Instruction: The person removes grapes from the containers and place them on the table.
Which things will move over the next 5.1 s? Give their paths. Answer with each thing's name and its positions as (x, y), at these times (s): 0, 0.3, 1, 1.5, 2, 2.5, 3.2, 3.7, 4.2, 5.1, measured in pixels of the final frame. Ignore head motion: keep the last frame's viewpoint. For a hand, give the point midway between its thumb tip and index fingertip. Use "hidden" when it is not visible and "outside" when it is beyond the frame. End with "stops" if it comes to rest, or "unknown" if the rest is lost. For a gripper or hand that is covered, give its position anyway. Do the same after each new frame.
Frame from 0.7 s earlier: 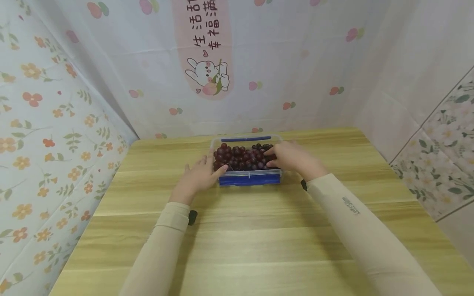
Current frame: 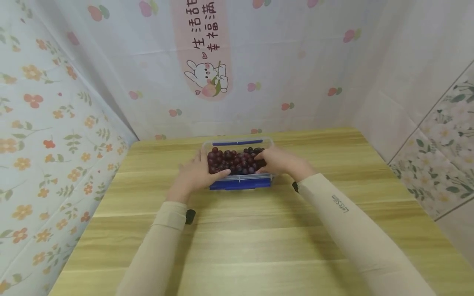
red grape bunch: (247, 164) (247, 164) (247, 165) (249, 164) (250, 163) (253, 160) (257, 155) (259, 149) (271, 140) (290, 121)
right hand: (258, 167) (261, 166) (263, 167) (264, 168) (265, 167) (266, 157) (265, 148) (268, 139) (278, 126) (297, 105)

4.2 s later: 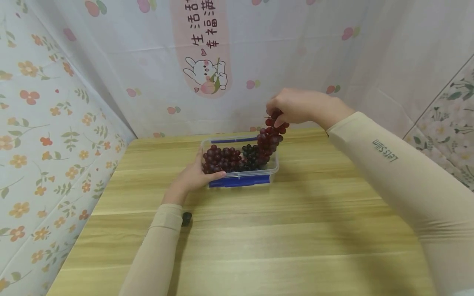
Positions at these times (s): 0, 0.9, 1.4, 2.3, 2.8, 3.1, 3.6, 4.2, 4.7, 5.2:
red grape bunch: (270, 137) (290, 118) (296, 121) (307, 142) (306, 148) (307, 153) (307, 157) stops
right hand: (277, 123) (297, 103) (303, 107) (314, 133) (310, 143) (309, 148) (310, 150) (308, 148) (306, 144) (292, 136)

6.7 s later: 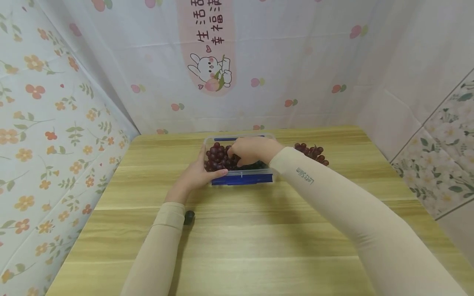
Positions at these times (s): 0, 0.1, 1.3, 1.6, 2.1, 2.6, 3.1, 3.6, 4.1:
dark purple grape bunch: (232, 159) (232, 159) (233, 157) (232, 157) (232, 157) (236, 156) (240, 151) (246, 137) (268, 131)
right hand: (237, 164) (237, 165) (241, 167) (241, 166) (240, 163) (241, 148) (242, 142) (249, 127) (274, 120)

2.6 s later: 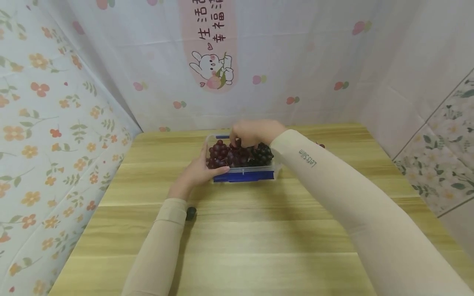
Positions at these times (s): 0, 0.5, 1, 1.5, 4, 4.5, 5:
dark purple grape bunch: (238, 153) (241, 149) (247, 135) (269, 128) (381, 136) (373, 150) (367, 151)
right hand: (243, 145) (244, 139) (250, 125) (275, 118) (396, 122) (386, 138) (381, 144)

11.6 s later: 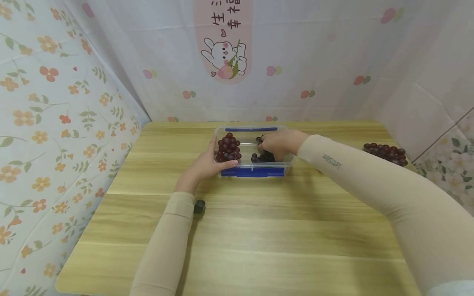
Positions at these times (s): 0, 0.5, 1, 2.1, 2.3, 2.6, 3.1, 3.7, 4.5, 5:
black grape bunch: (265, 153) (267, 153) (267, 150) (260, 143) (258, 140) (259, 140) (259, 141) (271, 147) (320, 162) (341, 194)
right hand: (276, 157) (274, 155) (273, 148) (268, 143) (269, 141) (268, 140) (267, 141) (277, 147) (324, 160) (344, 186)

